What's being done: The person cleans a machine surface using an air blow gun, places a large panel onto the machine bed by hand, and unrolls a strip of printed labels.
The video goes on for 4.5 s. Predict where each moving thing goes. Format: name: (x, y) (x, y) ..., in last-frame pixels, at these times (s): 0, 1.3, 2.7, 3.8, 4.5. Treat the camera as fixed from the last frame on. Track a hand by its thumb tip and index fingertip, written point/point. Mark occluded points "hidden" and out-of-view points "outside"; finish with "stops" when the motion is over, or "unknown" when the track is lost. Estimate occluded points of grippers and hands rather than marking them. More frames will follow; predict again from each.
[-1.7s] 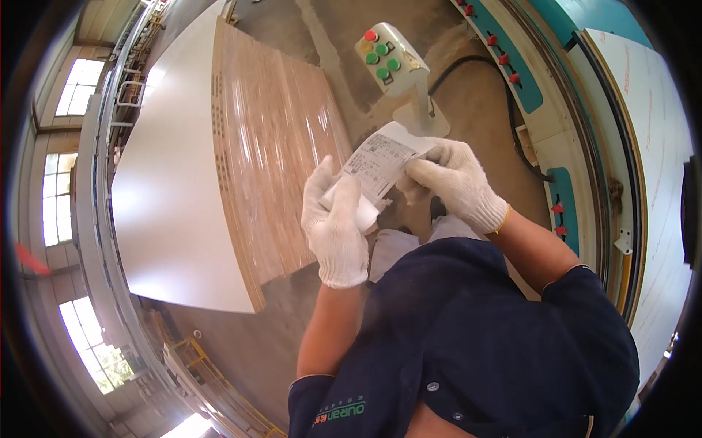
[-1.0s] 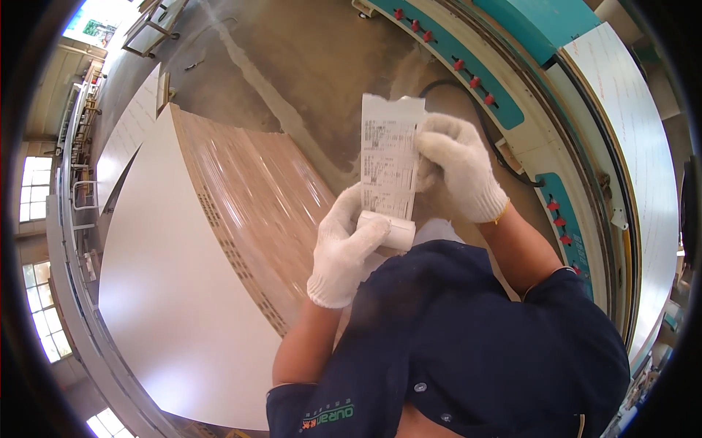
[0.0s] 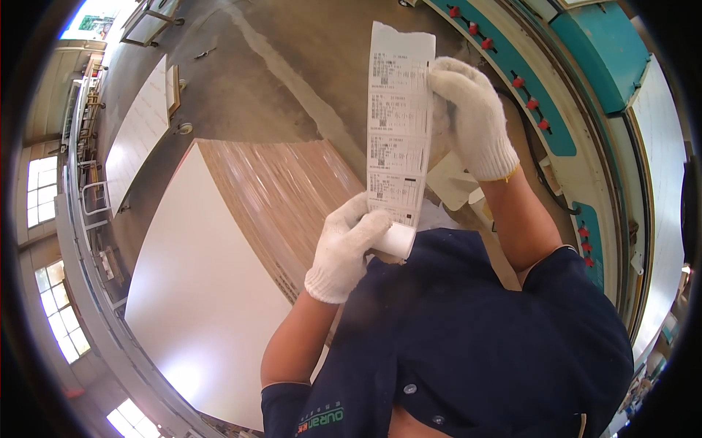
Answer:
rolled strip of white printed labels: (398, 145) (313, 69) (326, 114) (333, 105) (339, 104)
left hand: (383, 214)/(396, 201) (295, 125)/(320, 122) (314, 125)/(334, 125) (318, 133)/(336, 137) (320, 142)/(338, 142)
right hand: (434, 75)/(424, 87) (312, 47)/(309, 62) (328, 90)/(333, 96) (347, 58)/(346, 64) (359, 47)/(355, 54)

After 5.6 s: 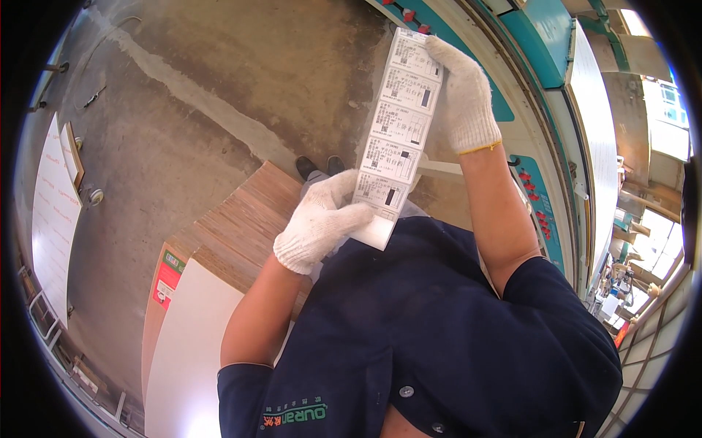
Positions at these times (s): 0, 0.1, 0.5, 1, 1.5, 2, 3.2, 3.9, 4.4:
rolled strip of white printed labels: (399, 137) (399, 137) (403, 134) (411, 135) (416, 133) (394, 139) (389, 143) (387, 137) (387, 136)
left hand: (368, 211)/(386, 184) (368, 210)/(386, 183) (368, 211)/(384, 181) (372, 220)/(385, 172) (379, 225)/(388, 171) (369, 216)/(381, 164) (377, 204)/(380, 165) (380, 203)/(382, 166) (385, 206)/(385, 163)
right hand: (435, 40)/(414, 40) (437, 38)/(415, 39) (444, 36)/(422, 37) (455, 39)/(441, 39) (462, 38)/(446, 37) (416, 103)/(390, 101) (407, 83)/(388, 85) (403, 52)/(386, 61) (401, 47)/(384, 56)

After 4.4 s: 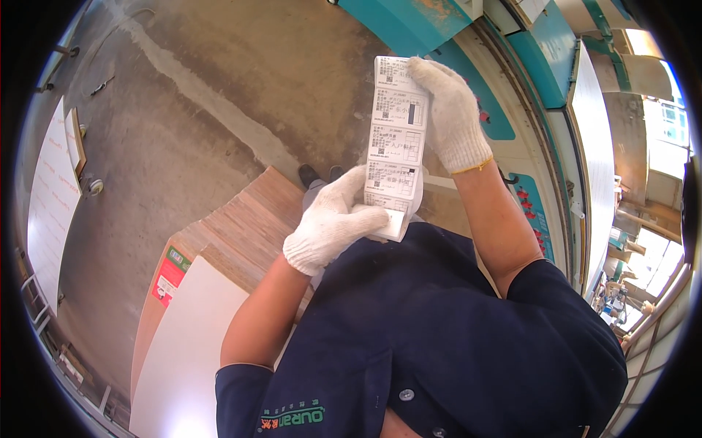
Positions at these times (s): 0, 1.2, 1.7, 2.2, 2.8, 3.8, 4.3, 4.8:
rolled strip of white printed labels: (396, 148) (402, 156) (400, 155) (396, 153) (398, 151) (381, 159) (388, 148) (393, 145)
left hand: (391, 215)/(391, 174) (389, 219)/(394, 178) (390, 220)/(392, 180) (389, 218)/(392, 178) (391, 217)/(394, 177) (383, 201)/(380, 160) (387, 205)/(385, 167) (387, 208)/(385, 168)
right hand: (414, 63)/(397, 70) (429, 74)/(410, 78) (428, 74)/(407, 78) (416, 73)/(400, 79) (417, 70)/(401, 75) (388, 118)/(373, 121) (398, 90)/(381, 95) (409, 72)/(391, 78)

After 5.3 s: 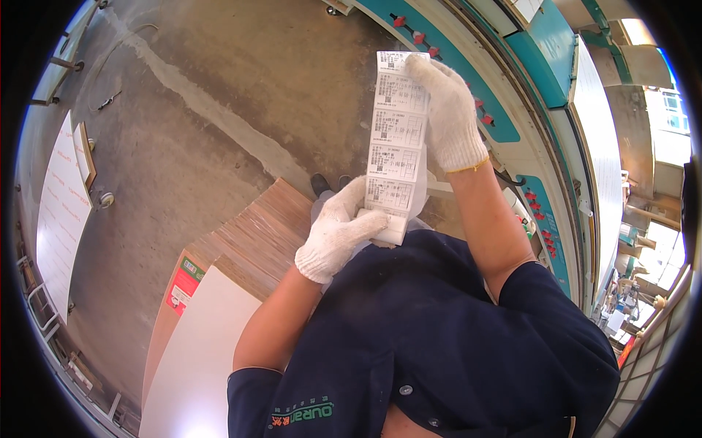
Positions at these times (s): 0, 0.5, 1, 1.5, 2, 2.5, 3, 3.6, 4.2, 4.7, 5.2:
rolled strip of white printed labels: (396, 146) (397, 145) (396, 144) (398, 145) (404, 148) (384, 178) (400, 167) (393, 175) (394, 180) (402, 172) (405, 168)
left hand: (387, 215)/(388, 181) (389, 216)/(394, 184) (391, 220)/(392, 188) (391, 220)/(393, 189) (390, 221)/(397, 191) (389, 211)/(386, 177) (394, 219)/(399, 181) (392, 209)/(395, 186) (394, 212)/(396, 185) (403, 221)/(404, 195) (399, 229)/(402, 192)
right hand: (412, 62)/(395, 68) (414, 54)/(397, 60) (413, 54)/(395, 58) (416, 55)/(399, 60) (423, 56)/(406, 63) (387, 142)/(374, 141) (408, 104)/(393, 106) (425, 118)/(401, 116) (415, 132)/(401, 133) (427, 118)/(411, 120) (431, 108)/(415, 110)

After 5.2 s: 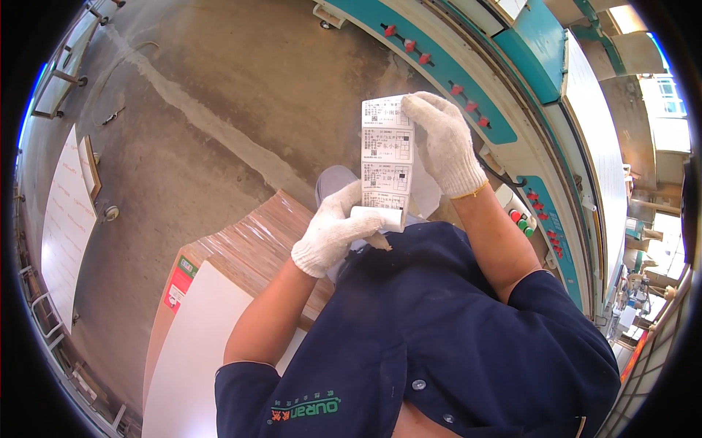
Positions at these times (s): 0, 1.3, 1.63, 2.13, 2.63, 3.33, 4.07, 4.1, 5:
rolled strip of white printed labels: (387, 161) (395, 147) (393, 147) (395, 148) (398, 152) (372, 178) (379, 162) (379, 162) (372, 165)
left hand: (383, 220)/(388, 187) (383, 214)/(388, 186) (374, 200)/(387, 186) (381, 212)/(392, 193) (383, 222)/(390, 186) (373, 203)/(373, 173) (376, 214)/(379, 167) (376, 215)/(379, 167) (372, 208)/(371, 162)
right hand: (408, 101)/(394, 105) (427, 72)/(412, 75) (428, 70)/(413, 73) (429, 73)/(414, 77) (435, 75)/(421, 75) (375, 164)/(368, 159) (389, 124)/(377, 124) (389, 123)/(377, 123) (381, 134)/(369, 139)

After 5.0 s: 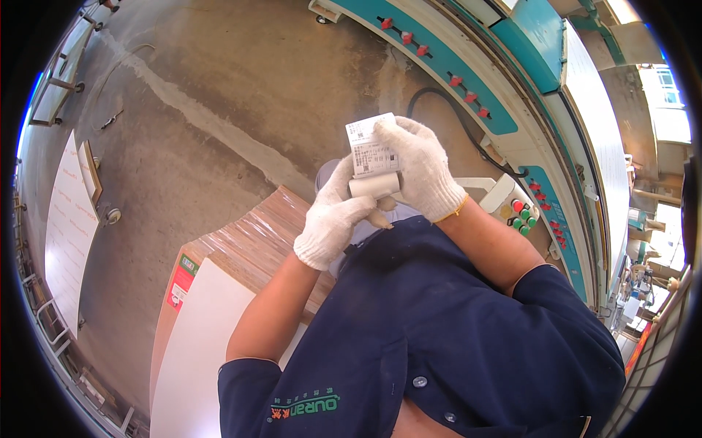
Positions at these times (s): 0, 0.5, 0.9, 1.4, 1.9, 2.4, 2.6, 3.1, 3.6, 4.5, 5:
rolled strip of white printed labels: (373, 157) (369, 158) (371, 156) (375, 152) (379, 148) (379, 147) (382, 143) (382, 139) (396, 126) (360, 158) (324, 161)
left hand: (374, 200)/(372, 154) (374, 193)/(373, 154) (366, 178)/(377, 168) (363, 181)/(380, 171) (380, 193)/(387, 175) (380, 199)/(385, 181) (383, 207)/(389, 189) (382, 208)/(387, 182) (375, 210)/(373, 153) (364, 186)/(368, 167) (335, 172)/(347, 166)
right hand: (380, 126)/(369, 131) (377, 128)/(366, 135) (382, 122)/(367, 126) (388, 113)/(375, 112) (391, 102)/(377, 104) (393, 91)/(378, 93) (397, 86)/(381, 89) (400, 84)/(385, 86) (415, 79)/(401, 77) (370, 154)/(353, 143) (349, 195)/(326, 164)

